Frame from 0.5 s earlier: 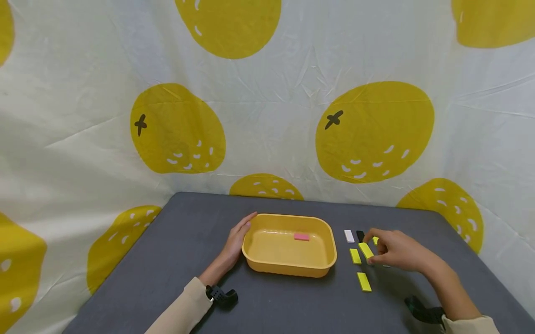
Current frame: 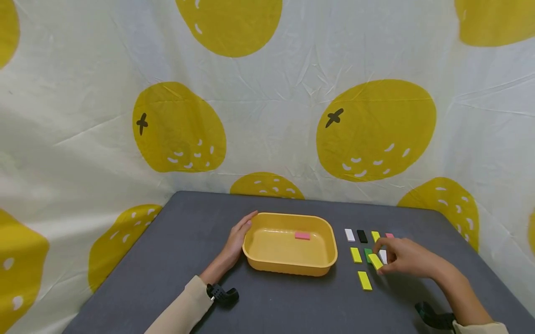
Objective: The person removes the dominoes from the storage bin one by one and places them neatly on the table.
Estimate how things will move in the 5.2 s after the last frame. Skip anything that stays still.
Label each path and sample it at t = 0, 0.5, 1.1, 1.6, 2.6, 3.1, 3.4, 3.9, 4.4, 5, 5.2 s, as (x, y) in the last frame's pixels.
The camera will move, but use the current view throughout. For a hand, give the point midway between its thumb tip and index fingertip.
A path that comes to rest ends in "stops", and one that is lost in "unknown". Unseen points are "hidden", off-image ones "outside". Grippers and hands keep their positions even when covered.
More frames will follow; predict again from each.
yellow domino: (376, 263) (378, 270) stops
right hand: (383, 268) (387, 275) (388, 278) (390, 278) (384, 270) (374, 257) (361, 251) (329, 237) (313, 231) (307, 234) (310, 236)

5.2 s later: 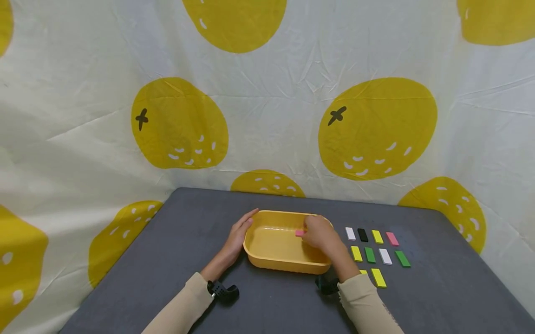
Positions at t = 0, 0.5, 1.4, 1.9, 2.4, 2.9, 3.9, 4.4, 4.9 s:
pink domino: (299, 233) (296, 236) (293, 239) (293, 240) (294, 236) (298, 232) (343, 236) (375, 253) (394, 272)
right hand: (310, 236) (310, 243) (299, 244) (299, 245) (300, 240) (304, 236) (349, 241) (382, 258) (402, 276)

